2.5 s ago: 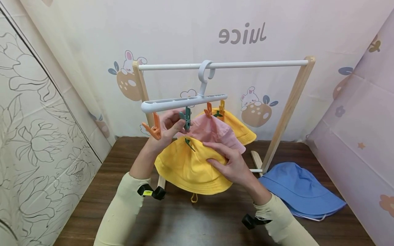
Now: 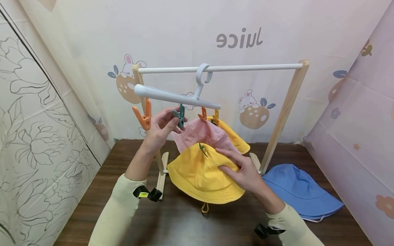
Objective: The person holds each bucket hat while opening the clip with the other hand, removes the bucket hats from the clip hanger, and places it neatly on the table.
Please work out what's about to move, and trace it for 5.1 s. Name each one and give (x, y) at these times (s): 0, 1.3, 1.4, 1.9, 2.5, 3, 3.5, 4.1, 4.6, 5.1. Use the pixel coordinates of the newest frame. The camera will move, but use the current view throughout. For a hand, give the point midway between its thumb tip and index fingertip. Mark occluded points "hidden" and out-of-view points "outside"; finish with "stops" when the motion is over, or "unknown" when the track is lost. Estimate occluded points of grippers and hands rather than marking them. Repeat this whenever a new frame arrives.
yellow bucket hat with green sprout: (205, 175) (220, 183) (220, 183) (222, 184) (226, 187) (229, 189) (231, 190) (233, 190) (236, 190) (237, 191)
left hand: (188, 115) (181, 112) (181, 112) (179, 111) (179, 113) (180, 114) (181, 116) (181, 117) (181, 119) (182, 120)
right hand: (225, 159) (241, 167) (243, 168) (245, 169) (247, 171) (248, 173) (250, 173) (252, 173) stops

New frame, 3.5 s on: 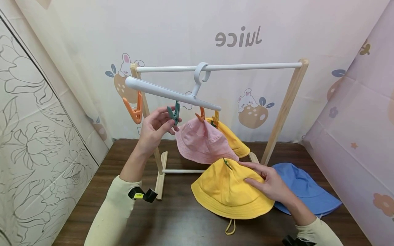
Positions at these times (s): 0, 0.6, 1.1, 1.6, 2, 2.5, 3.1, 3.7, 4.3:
left hand: (180, 115) (180, 116) (180, 119) (181, 120) (180, 122) (179, 126) (181, 129) stops
right hand: (249, 173) (251, 172) (253, 172) (254, 172) (255, 172) (257, 172) (259, 172) (262, 170) (264, 167)

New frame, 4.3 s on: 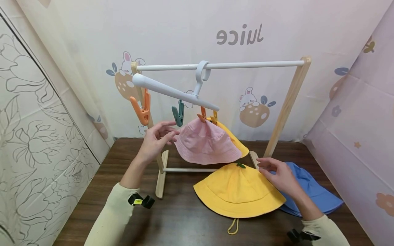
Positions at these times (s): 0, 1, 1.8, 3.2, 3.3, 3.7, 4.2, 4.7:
left hand: (181, 128) (181, 130) (180, 135) (182, 140) (182, 140) (184, 140) (185, 140) (186, 138)
right hand: (265, 166) (261, 153) (257, 146) (250, 134) (249, 134) (248, 131) (242, 131) (239, 130)

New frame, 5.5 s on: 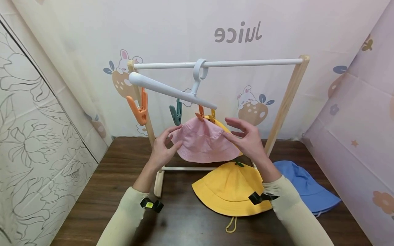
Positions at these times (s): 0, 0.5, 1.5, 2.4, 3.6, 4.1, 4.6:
left hand: (188, 134) (189, 132) (191, 127) (194, 127) stops
right hand: (232, 126) (227, 125) (219, 121) (212, 117) (206, 117) stops

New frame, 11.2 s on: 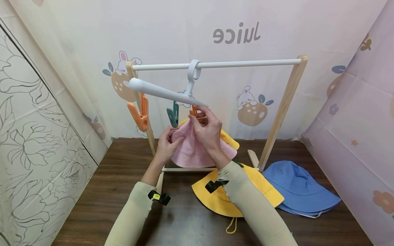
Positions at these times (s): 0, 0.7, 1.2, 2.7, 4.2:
left hand: (188, 133) (188, 134) (188, 134) (188, 137) (184, 141)

